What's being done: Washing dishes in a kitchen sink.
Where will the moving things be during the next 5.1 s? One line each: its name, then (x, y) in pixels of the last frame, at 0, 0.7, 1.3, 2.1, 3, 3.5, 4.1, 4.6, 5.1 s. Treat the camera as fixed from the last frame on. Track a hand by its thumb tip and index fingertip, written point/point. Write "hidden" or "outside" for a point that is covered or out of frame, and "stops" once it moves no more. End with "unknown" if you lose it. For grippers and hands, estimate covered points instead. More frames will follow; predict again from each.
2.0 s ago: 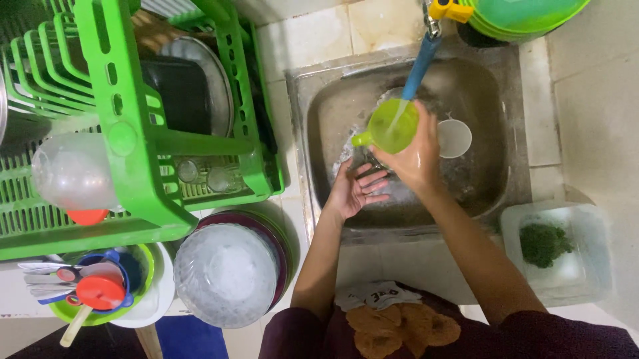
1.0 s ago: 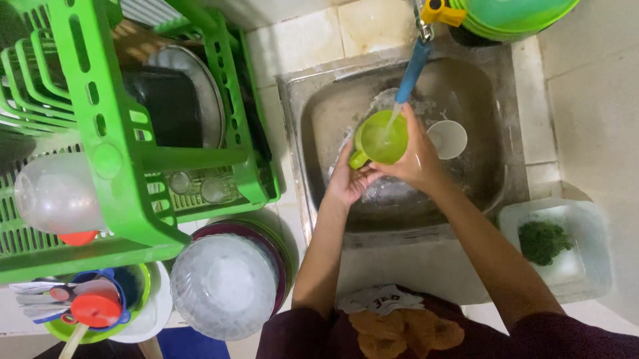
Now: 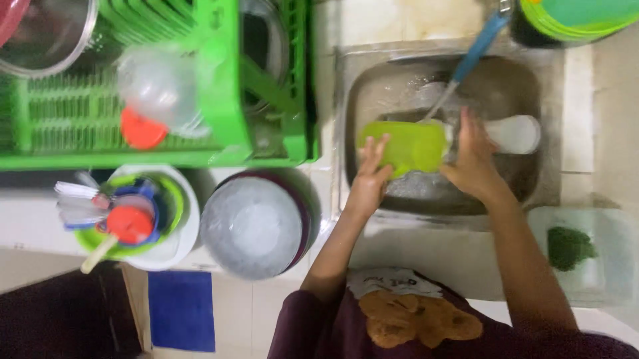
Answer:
lime green plastic mug: (403, 148) (317, 163) (274, 170) (247, 158) (265, 127) (277, 108) stops
white cup with fruit print: (509, 135) (509, 135) (509, 135) (509, 135) (509, 118) (450, 113) (447, 112) (449, 123) (441, 119)
left hand: (376, 170)/(385, 172) (255, 177)/(251, 169) (264, 152)/(247, 127) (250, 156)/(237, 140) (257, 185)/(221, 163) (388, 190)/(387, 175) (430, 163)/(424, 149) (407, 115)/(434, 140) (436, 98)/(433, 106)
right hand: (434, 160)/(462, 112) (332, 195)/(357, 144) (300, 192)/(297, 147) (245, 160)/(261, 131) (479, 142)/(542, 109) (433, 123)/(468, 86) (430, 124)/(466, 91) (429, 137)/(464, 98) (466, 126)/(457, 121)

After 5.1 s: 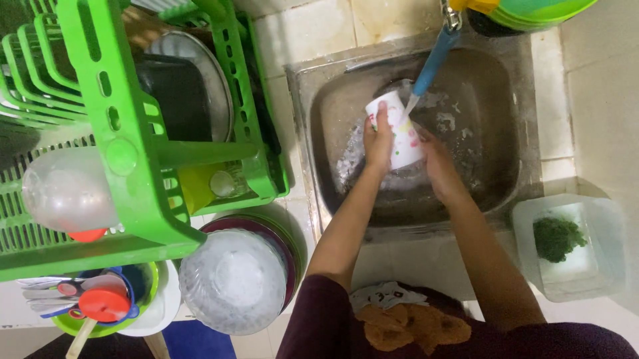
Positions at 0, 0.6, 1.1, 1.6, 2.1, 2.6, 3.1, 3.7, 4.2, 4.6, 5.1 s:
white cup with fruit print: (395, 130) (381, 142) (411, 123) (397, 118) (402, 124) (406, 127) (394, 142) (395, 138) (388, 124) (391, 123) (385, 125)
left hand: (385, 110)/(386, 115) (365, 130)/(373, 131) (368, 148)/(382, 155) (350, 167)/(365, 168) (377, 173)/(370, 160) (407, 146)/(392, 112) (386, 158)/(388, 118) (379, 153)/(387, 117) (392, 152)/(371, 116) (363, 146)/(364, 144) (382, 112)/(382, 118)
right hand: (419, 138)/(412, 129) (394, 158)/(416, 110) (393, 128)/(421, 94) (387, 123)/(419, 87) (384, 140)/(408, 100) (408, 137)/(399, 121) (389, 143)/(380, 134) (376, 178)/(372, 162) (387, 148)/(386, 131) (392, 146)/(393, 134) (424, 137)/(419, 135)

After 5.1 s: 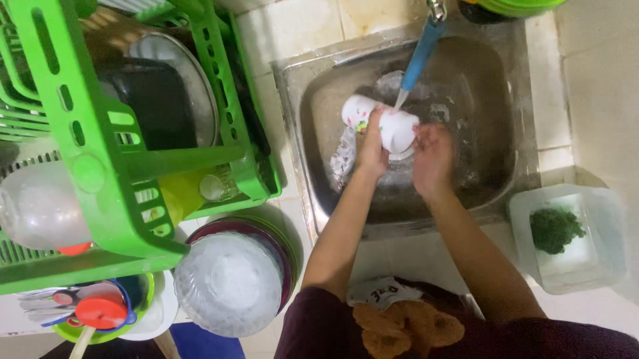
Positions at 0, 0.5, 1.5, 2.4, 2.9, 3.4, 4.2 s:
white cup with fruit print: (379, 123) (351, 117) (394, 114) (369, 114) (349, 118) (385, 124) (386, 118)
left hand: (378, 108)/(379, 114) (383, 124)/(330, 120) (360, 160)/(377, 163) (362, 97)/(365, 103) (378, 125)/(324, 116) (350, 131)/(386, 136) (359, 142)/(394, 153)
right hand: (421, 133)/(417, 131) (388, 128)/(378, 122) (377, 134)/(409, 92) (405, 120)/(396, 106) (384, 120)/(376, 121) (372, 146)/(401, 102) (370, 136)/(405, 95)

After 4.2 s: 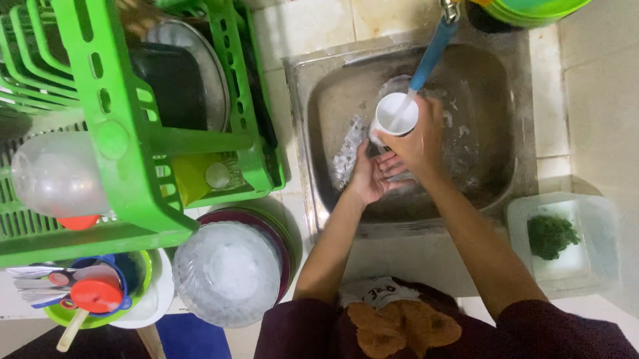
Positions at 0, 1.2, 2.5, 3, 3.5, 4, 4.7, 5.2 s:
white cup with fruit print: (394, 118) (362, 126) (394, 127) (390, 130) (397, 127) (396, 128) (361, 111) (358, 155)
left hand: (364, 142)/(398, 155) (373, 118)/(355, 119) (380, 155)/(379, 148) (393, 140)/(377, 111) (402, 151)/(367, 108) (372, 113)/(398, 127) (390, 119)/(339, 107) (379, 173)/(343, 142)
right hand: (377, 136)/(414, 96) (398, 119)/(386, 114) (381, 144)/(408, 99) (381, 158)/(405, 103) (380, 146)/(410, 101) (387, 152)/(407, 108) (405, 139)/(402, 134) (396, 126)/(394, 109)

